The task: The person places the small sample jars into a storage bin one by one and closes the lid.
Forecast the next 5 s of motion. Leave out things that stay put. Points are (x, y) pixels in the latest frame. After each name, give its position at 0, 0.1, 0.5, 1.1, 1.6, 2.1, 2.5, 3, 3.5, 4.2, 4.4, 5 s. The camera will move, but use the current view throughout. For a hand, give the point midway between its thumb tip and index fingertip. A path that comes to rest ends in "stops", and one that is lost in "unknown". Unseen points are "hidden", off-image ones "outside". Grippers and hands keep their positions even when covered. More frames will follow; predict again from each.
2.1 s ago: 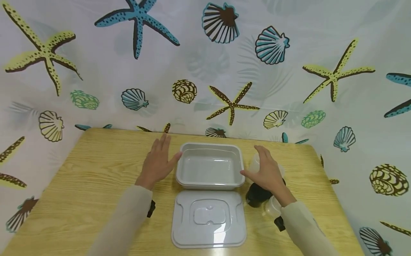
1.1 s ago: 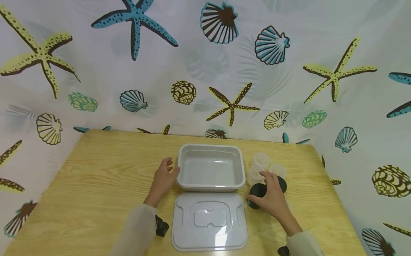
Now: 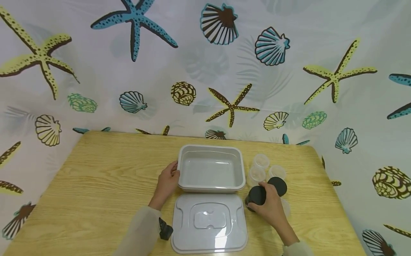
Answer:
black sample jar: (256, 197) (255, 197) (256, 197) (256, 197) (258, 195) (261, 189) (260, 182) (256, 173) (248, 168) (229, 162) (225, 161) (210, 159)
right hand: (239, 186) (239, 186) (240, 188) (240, 187) (242, 184) (243, 178) (243, 172) (239, 164) (232, 159) (214, 154) (211, 153) (198, 151)

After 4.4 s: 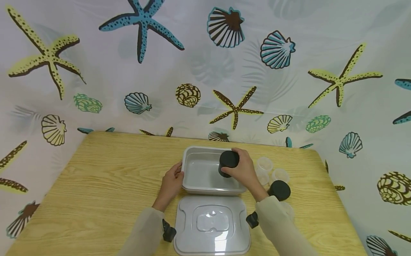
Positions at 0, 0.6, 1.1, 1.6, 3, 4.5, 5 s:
black sample jar: (229, 163) (214, 161) (203, 162) (199, 162) stops
right hand: (214, 155) (201, 153) (192, 154) (188, 154) (193, 155) (220, 164) (227, 168)

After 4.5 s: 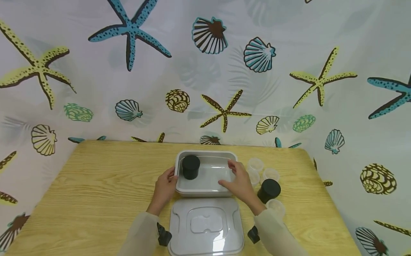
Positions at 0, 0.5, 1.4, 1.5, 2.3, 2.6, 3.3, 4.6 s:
right hand: (211, 166) (218, 170) (232, 180) (233, 182) (252, 187) (258, 189) (259, 195) (251, 197)

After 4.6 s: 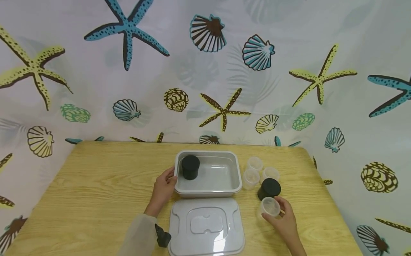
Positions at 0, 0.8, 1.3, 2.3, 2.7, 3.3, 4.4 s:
clear plastic sample jar: (269, 208) (263, 205) (259, 201) (250, 177) (242, 174) (232, 173) (216, 169)
right hand: (251, 197) (245, 194) (242, 190) (234, 172) (227, 168) (218, 167) (203, 163)

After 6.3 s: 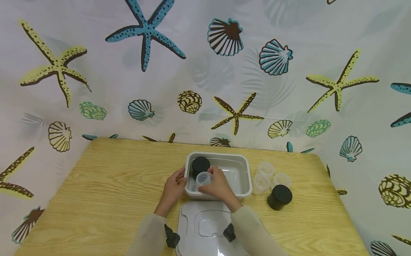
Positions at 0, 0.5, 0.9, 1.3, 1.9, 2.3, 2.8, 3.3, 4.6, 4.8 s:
right hand: (193, 174) (189, 175) (187, 175) (187, 176) (187, 175) (188, 173) (193, 173) (198, 171) (214, 170) (216, 170)

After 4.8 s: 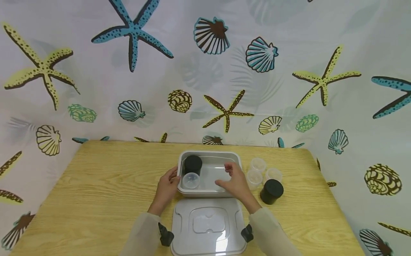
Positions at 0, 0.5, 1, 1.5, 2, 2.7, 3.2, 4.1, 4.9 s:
right hand: (209, 168) (214, 169) (217, 169) (225, 171) (230, 172) (240, 173) (251, 174) (260, 178) (257, 181)

